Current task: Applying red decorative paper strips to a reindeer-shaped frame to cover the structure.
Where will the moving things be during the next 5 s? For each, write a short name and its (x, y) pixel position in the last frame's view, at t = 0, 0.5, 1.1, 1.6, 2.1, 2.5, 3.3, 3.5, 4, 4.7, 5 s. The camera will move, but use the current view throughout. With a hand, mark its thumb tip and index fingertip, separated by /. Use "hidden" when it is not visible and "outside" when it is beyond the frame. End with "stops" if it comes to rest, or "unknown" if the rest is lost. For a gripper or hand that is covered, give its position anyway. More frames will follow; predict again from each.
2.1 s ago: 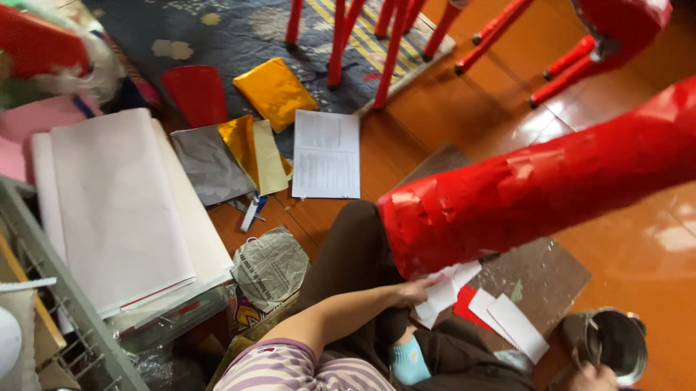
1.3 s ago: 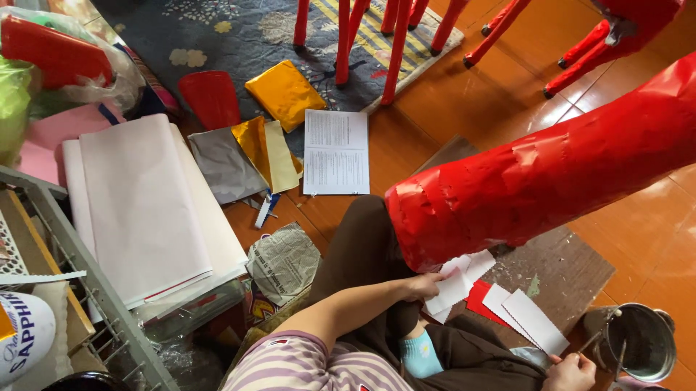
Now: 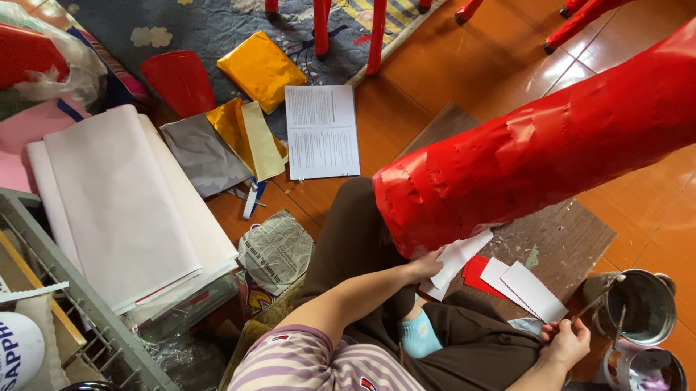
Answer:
thin glue brush stick: (594, 302) (597, 306) (609, 309) (600, 312) (531, 292) (477, 276) (456, 313) (464, 315) (484, 307) (477, 256) (481, 279)
red paper strip with white back and zigzag edge: (457, 258) (458, 257) (457, 258) (457, 258) (460, 263) (463, 257) (456, 256) (459, 254) (459, 254) (473, 254) (460, 253)
left hand: (440, 262)/(444, 246) (440, 268)/(447, 261) (439, 269)/(444, 257) (438, 271)/(444, 263) (441, 277)/(444, 267) (442, 280)/(450, 267) (435, 269)/(434, 267) (441, 268)/(441, 266) (441, 265)/(438, 263) (465, 254)/(449, 259) (445, 268)/(439, 263)
right hand: (565, 320)/(575, 317) (567, 334)/(567, 321) (574, 327)/(580, 327) (568, 331)/(567, 323) (567, 334)/(568, 336) (478, 317)/(482, 298) (456, 345)/(457, 326) (463, 354)/(464, 337) (479, 353)/(481, 334) (470, 291)/(471, 279) (482, 313)/(480, 296)

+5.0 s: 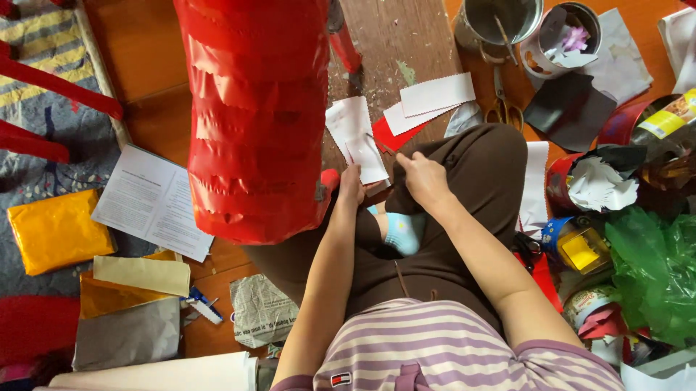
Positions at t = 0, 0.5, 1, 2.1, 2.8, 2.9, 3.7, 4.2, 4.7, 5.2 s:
thin glue brush stick: (384, 147) (402, 133) (496, 38) hidden hidden hidden hidden hidden hidden hidden
red paper strip with white back and zigzag edge: (359, 139) (364, 142) (372, 138) (392, 138) (419, 181) (412, 194) (354, 261) (320, 237) (250, 107) outside
left hand: (362, 164)/(359, 162) (363, 168)/(362, 166) (378, 160)/(374, 157) (350, 158)/(364, 165) (358, 178)/(356, 170) (357, 184)/(362, 173) (343, 252)/(341, 251) (266, 287)/(267, 283) (169, 179)/(166, 165) outside
right hand: (412, 168)/(398, 158) (402, 145)/(397, 132) (524, 44)/(503, 35) (437, 125)/(439, 128) (490, 171)/(485, 175) (461, 171)/(462, 174) (382, 265)/(371, 221) (379, 204)/(381, 199) (357, 13)/(345, 21) outside

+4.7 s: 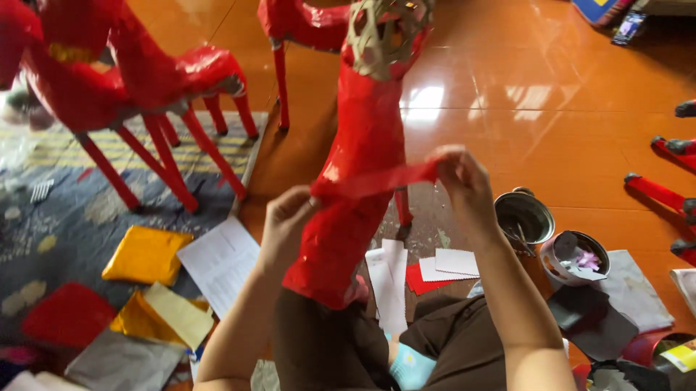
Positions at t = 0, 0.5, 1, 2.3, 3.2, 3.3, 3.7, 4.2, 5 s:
red paper strip with white back and zigzag edge: (377, 180) (374, 69) (374, 69) (369, 60) hidden hidden hidden hidden hidden
red paper strip with white back and zigzag edge: (383, 288) (383, 288) (383, 288) (383, 288) (383, 288) (379, 275) (388, 261) (399, 290) (390, 275)
left hand: (321, 200)/(324, 193) (315, 52)/(324, 56) (336, 40)/(343, 48) (322, 36)/(333, 19) (402, 308)/(413, 302) (405, 314)/(413, 311) (398, 281)/(393, 290) (394, 302)/(391, 298) (394, 293)/(389, 288)
right hand: (438, 160)/(432, 162) (421, 67)/(414, 76) (422, 67)/(412, 76) (415, 66)/(419, 54) (388, 307)/(390, 292) (386, 311)/(387, 295) (396, 296)/(396, 289) (479, 248)/(479, 251) (486, 254)/(482, 257)

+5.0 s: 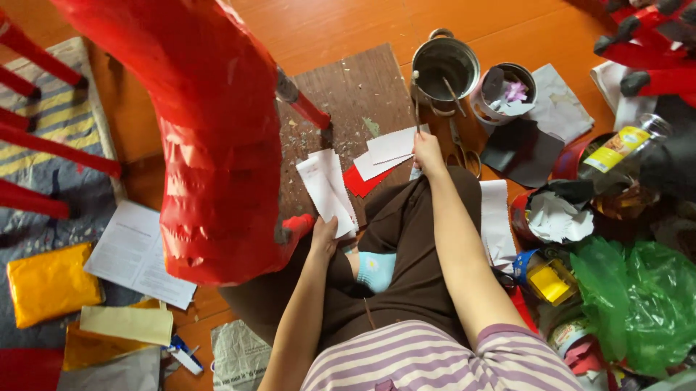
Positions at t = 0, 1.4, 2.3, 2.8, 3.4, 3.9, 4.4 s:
thin glue brush stick: (418, 109) (318, 228) (345, 247) (325, 181) (378, 151) (423, 125) (423, 125)
red paper strip with white back and zigzag edge: (325, 198) (319, 195) (322, 194) (322, 199) (325, 213) (318, 218) (307, 206)
left hand: (337, 211)/(331, 206) (332, 214)/(327, 210) (322, 213)/(326, 212) (324, 221)/(327, 221) (324, 218)/(325, 217) (324, 230)/(318, 222) (307, 220)/(314, 205)
right hand: (415, 134)/(413, 137) (358, 245)/(344, 234) (376, 269)/(367, 255) (350, 206)/(345, 194) (404, 150)/(407, 140) (403, 168)/(395, 164) (331, 237)/(327, 231)

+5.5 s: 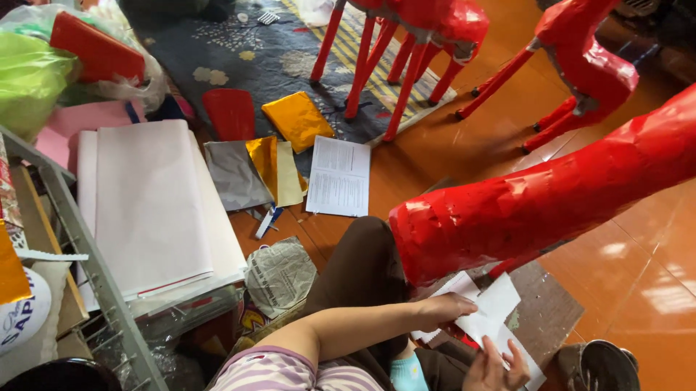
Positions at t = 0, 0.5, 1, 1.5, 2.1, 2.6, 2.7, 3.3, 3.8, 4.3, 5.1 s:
large red paper-covered reindeer frame: (555, 201) (555, 201) (555, 201) (555, 201) (555, 201) (555, 201) (555, 201) (555, 201) (555, 201) (555, 201) (573, 223)
red paper strip with white back and zigzag edge: (489, 312) (480, 333) (599, 235) outside outside outside outside (694, 158) outside outside hidden
left hand: (479, 308)/(479, 319) (504, 317)/(507, 308) (536, 178)/(547, 172) (626, 46)/(613, 73) (693, 86)/(663, 115) outside/(690, 103) outside (671, 109)/(679, 104) (646, 89)/(654, 101) (662, 80)/(674, 120) (410, 311)/(411, 298)
right hand: (487, 339)/(485, 340) (512, 334)/(528, 327) (611, 302)/(615, 301) outside outside outside outside outside outside outside (534, 266)/(537, 262)

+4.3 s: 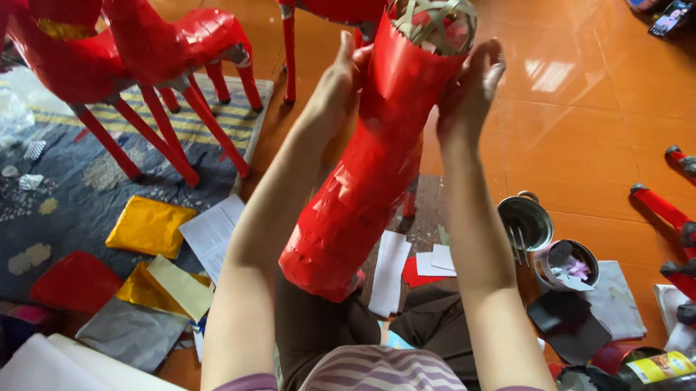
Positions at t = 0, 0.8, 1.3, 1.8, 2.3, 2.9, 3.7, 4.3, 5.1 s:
large red paper-covered reindeer frame: (375, 163) (408, 147) (418, 146) (437, 137) (431, 135) (426, 130) (434, 133) (442, 145) (429, 131)
left hand: (342, 35)/(387, 47) (357, 309)/(355, 291) (344, 267)/(349, 253) (386, 254)/(384, 230) (401, 252)/(392, 234) (393, 253)/(385, 236) (372, 234)/(365, 216) (370, 219)/(366, 203) (368, 204)/(365, 193)
right hand: (484, 51)/(484, 42) (414, 195)/(415, 188) (441, 198)/(445, 178) (423, 188)/(438, 190) (394, 202)/(402, 196) (426, 223)/(448, 189) (424, 218)/(433, 205) (432, 209)/(430, 203) (429, 191)/(436, 181)

